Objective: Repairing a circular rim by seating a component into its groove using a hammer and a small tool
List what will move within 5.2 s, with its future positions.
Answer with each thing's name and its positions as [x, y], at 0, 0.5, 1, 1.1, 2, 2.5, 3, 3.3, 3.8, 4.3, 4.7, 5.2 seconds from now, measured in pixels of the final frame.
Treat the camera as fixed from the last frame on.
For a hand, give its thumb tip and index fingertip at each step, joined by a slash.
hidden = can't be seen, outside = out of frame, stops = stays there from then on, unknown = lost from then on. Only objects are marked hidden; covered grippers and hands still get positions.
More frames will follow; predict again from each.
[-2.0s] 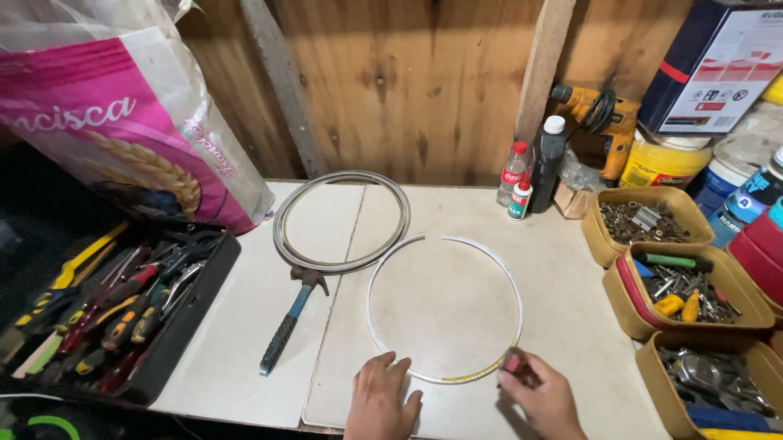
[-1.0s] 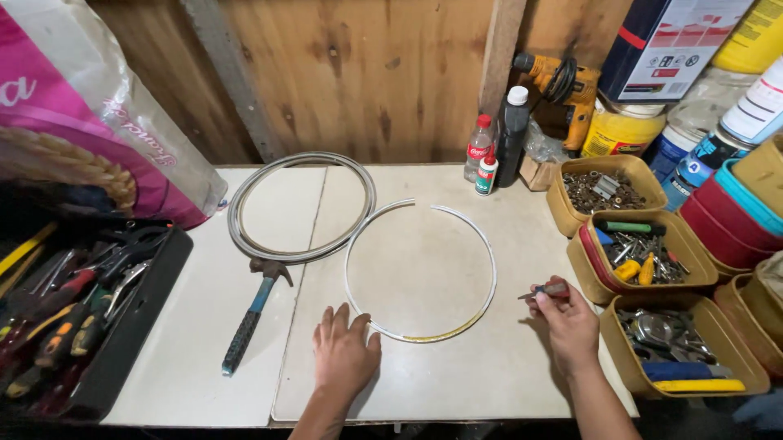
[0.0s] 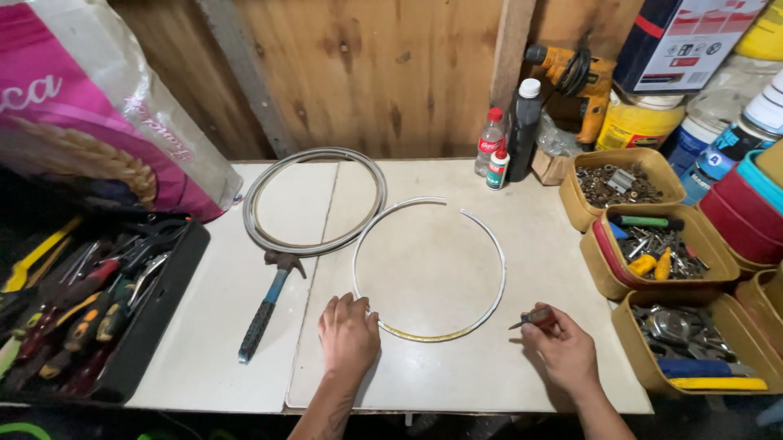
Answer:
open white metal rim with yellow section: [429, 269] [425, 268] [437, 258] [436, 259] [433, 256] [435, 259] [441, 264] [451, 266] [456, 264] [467, 268] stops
stubby red and black screwdriver: [533, 318] [485, 299] [480, 305] [479, 305] [477, 310] [475, 311] [479, 307] [469, 305] [408, 320] [409, 333] [412, 333] [422, 338]
left hand: [375, 316]/[367, 303] [398, 341]/[395, 323] [396, 323]/[394, 307] [397, 323]/[394, 306] [397, 326]/[392, 305] [397, 324]/[390, 303] [402, 323]/[390, 298] [402, 320]/[390, 293] [418, 324]/[409, 308] [416, 342]/[407, 322] [420, 340]/[413, 322] [425, 346]/[422, 333]
right hand: [527, 326]/[535, 306] [479, 307]/[484, 293] [470, 314]/[475, 305] [470, 315]/[474, 304] [468, 319]/[475, 313] [465, 320]/[473, 315] [465, 317]/[473, 310] [451, 319]/[459, 302] [450, 340]/[442, 311] [436, 343]/[434, 334] [435, 342]/[434, 332] [434, 348]/[430, 327]

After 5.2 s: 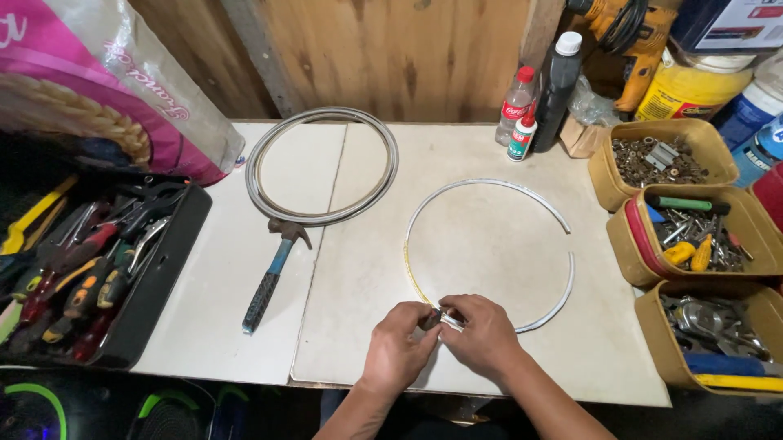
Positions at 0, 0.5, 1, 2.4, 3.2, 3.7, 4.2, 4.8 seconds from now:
open white metal rim with yellow section: [488, 257] [487, 257] [451, 244] [448, 246] [447, 244] [447, 246] [450, 245] [461, 245]
stubby red and black screwdriver: [432, 319] [447, 323] [460, 319] [491, 303] [484, 309] [479, 319] [475, 318] [472, 314]
claw hammer with blue and black handle: [273, 271] [273, 271] [273, 271] [273, 271] [273, 271] [273, 271] [271, 286] [443, 357]
left hand: [435, 327]/[432, 313] [435, 314]/[426, 291] [423, 316]/[421, 306] [441, 318]/[436, 316] [440, 319]/[435, 313] [429, 317]/[427, 302] [272, 309]/[264, 294] [433, 382]/[434, 346]
right hand: [444, 327]/[440, 305] [438, 332]/[437, 319] [451, 331]/[450, 310] [485, 312]/[492, 294] [476, 320]/[480, 301] [471, 329]/[472, 315] [485, 330]/[469, 311] [469, 322]/[463, 322]

